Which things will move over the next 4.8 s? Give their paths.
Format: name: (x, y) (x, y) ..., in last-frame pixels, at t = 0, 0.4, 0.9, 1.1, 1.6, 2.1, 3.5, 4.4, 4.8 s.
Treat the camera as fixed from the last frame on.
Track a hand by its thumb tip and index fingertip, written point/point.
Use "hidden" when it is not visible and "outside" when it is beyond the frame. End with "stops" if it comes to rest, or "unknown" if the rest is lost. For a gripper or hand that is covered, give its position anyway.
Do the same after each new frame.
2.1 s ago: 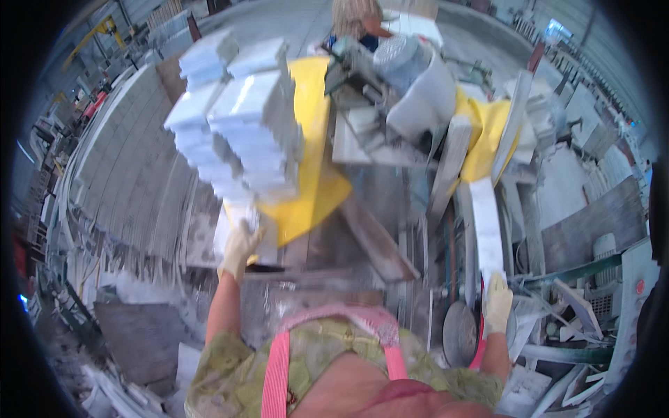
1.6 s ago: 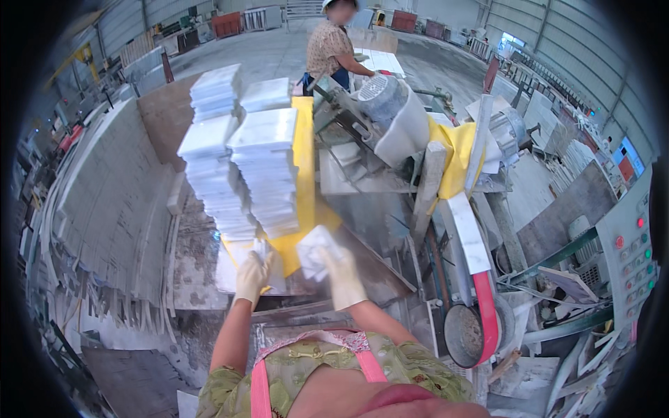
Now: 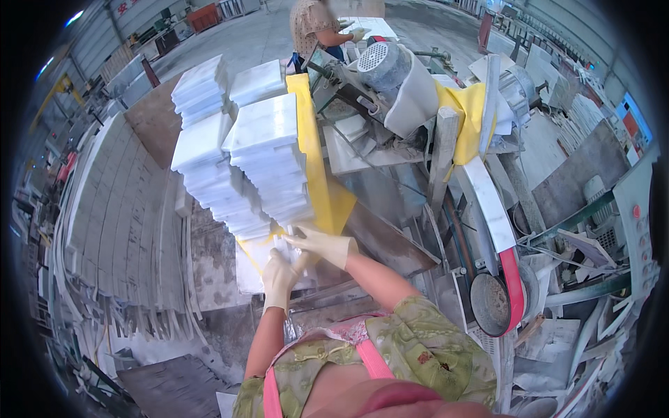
stack of white marble tiles: (290, 246) (286, 247) (289, 249) (289, 247) (289, 248) (284, 247) (275, 243) stops
small bunch of white marble tiles: hidden hidden hidden hidden hidden hidden (508, 252) (502, 235) (500, 226)
left hand: (309, 254)/(279, 259) (307, 254)/(278, 259) (307, 254)/(279, 259) (308, 256)/(279, 258) (309, 257)/(277, 256) (306, 252)/(277, 258) (293, 250)/(269, 256) (280, 249)/(251, 243) (293, 251)/(268, 251)
right hand: (289, 240)/(291, 230) (284, 237)/(288, 238) (305, 242)/(306, 241) (309, 253)/(309, 243) (303, 243)/(296, 233) (291, 240)/(285, 234) (476, 258)/(486, 238) (494, 255)/(499, 232) (496, 239)/(500, 225)

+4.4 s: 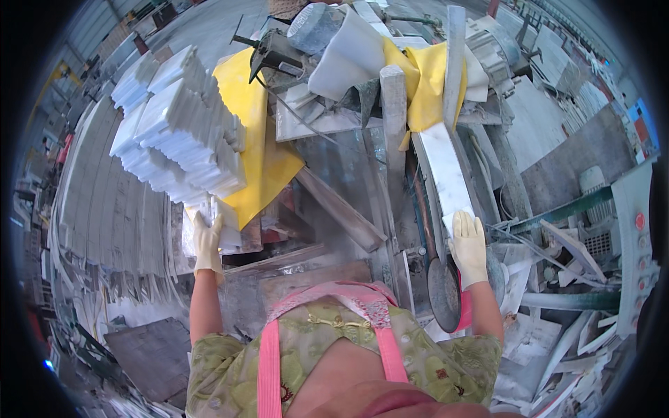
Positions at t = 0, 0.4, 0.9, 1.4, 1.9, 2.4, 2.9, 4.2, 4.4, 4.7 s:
stack of white marble tiles: (210, 212) (209, 212) (220, 210) (227, 213) (229, 214) (230, 214) (225, 214) stops
small bunch of white marble tiles: (460, 217) (459, 207) (249, 207) hidden hidden hidden hidden hidden hidden hidden
left hand: (220, 216)/(199, 210) (226, 218)/(209, 217) (231, 213)/(214, 214) (244, 223)/(207, 205) (243, 224)/(206, 206) (244, 225)/(207, 207) (245, 225)/(208, 207) (244, 225)/(208, 208) (242, 223)/(206, 205) (238, 223)/(205, 206)
right hand: (452, 239)/(459, 213) (455, 221)/(463, 205) (255, 204)/(259, 196) (242, 228)/(241, 210) (258, 219)/(249, 204) (249, 216)/(240, 199) (225, 200)/(229, 199) (221, 202)/(226, 190) (219, 197)/(221, 183) (356, 199)/(357, 190)

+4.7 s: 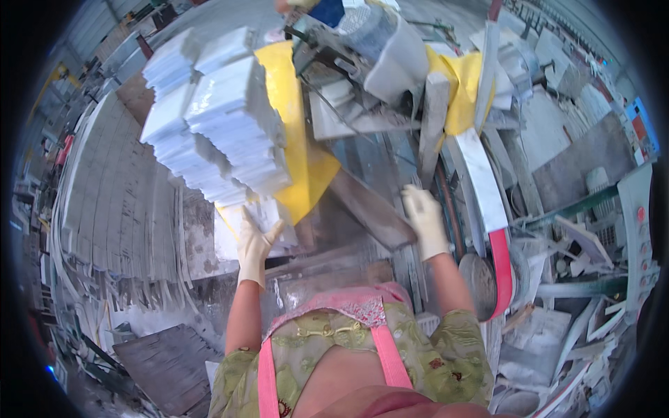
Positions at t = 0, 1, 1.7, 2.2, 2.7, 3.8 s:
stack of white marble tiles: (262, 215) (252, 214) (254, 213) (262, 209) (277, 213) (276, 223)
small bunch of white marble tiles: (492, 213) (492, 209) (485, 188) (408, 191) (286, 214) hidden
left hand: (282, 224)/(241, 205) (266, 219)/(232, 206) (270, 218)/(234, 207) (281, 213)/(247, 198) (287, 211)/(246, 198) (291, 231)/(242, 205)
right hand: (407, 197)/(407, 189) (485, 227)/(492, 206) (481, 203)/(483, 186) (423, 183)/(417, 181) (292, 217)/(298, 207) (308, 220)/(298, 209)

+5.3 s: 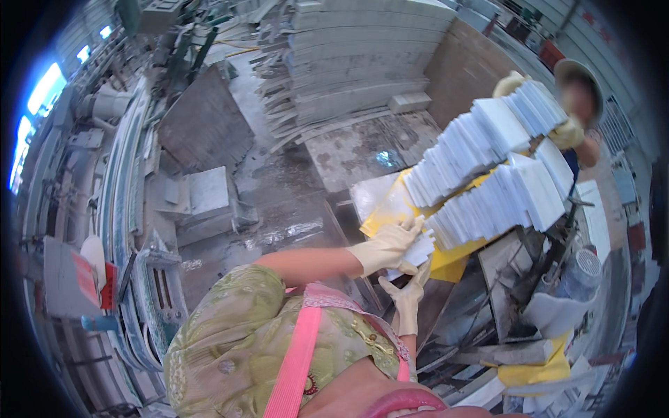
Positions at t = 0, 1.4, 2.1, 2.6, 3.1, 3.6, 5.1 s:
stack of white marble tiles: (415, 252) (402, 236) (406, 250) (362, 193) (335, 129) (358, 97) (383, 124)
left hand: (408, 273)/(421, 220) (408, 262)/(413, 214) (398, 239)/(403, 206) (355, 159)/(356, 149) (333, 95)/(332, 97) (357, 64)/(357, 74) (374, 112)/(373, 118)
right hand: (378, 281)/(430, 256) (377, 271)/(427, 244) (393, 253)/(403, 249) (376, 190)/(370, 187) (343, 102)/(341, 110) (365, 70)/(367, 79) (384, 113)/(392, 105)

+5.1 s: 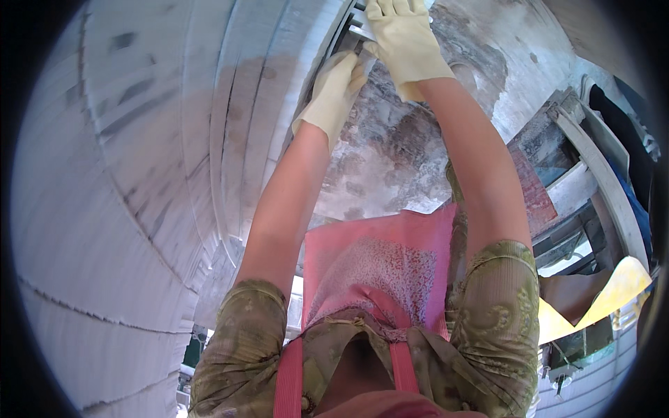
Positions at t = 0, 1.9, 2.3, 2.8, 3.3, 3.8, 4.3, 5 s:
stack of white marble tiles: (376, 16) (377, 24) (380, 19) (376, 20) (383, 22) (377, 30) stops
left hand: (350, 54)/(354, 52) (313, 130)/(317, 124) (315, 129)/(318, 125) (316, 131)/(316, 122) (318, 131)/(318, 122) (317, 133)/(318, 125) (317, 131)/(317, 123) (313, 108)/(320, 99)
right hand: (377, 28)/outside (400, 21)/(415, 11) (395, 12)/outside (355, 21)/outside (353, 28)/(355, 8) (455, 44)/(438, 28) (404, 12)/outside (410, 33)/(409, 14)

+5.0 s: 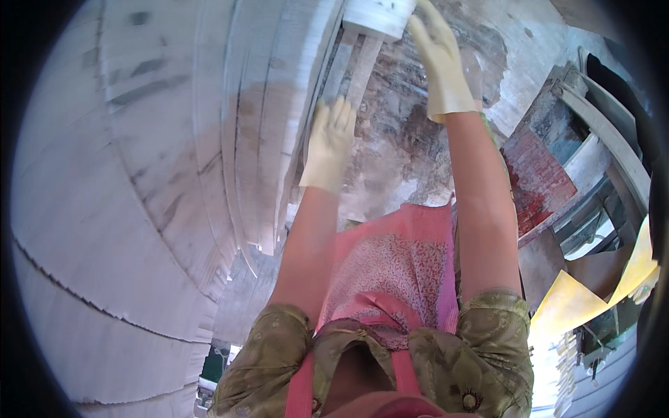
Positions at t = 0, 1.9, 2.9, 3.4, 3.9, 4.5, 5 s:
right hand: (406, 17)/(403, 2) (426, 320)/(420, 315) (456, 335)/(453, 328) (480, 330)/(478, 323) (499, 334)/(505, 340) (508, 328)/(520, 333) (506, 337)/(519, 338)

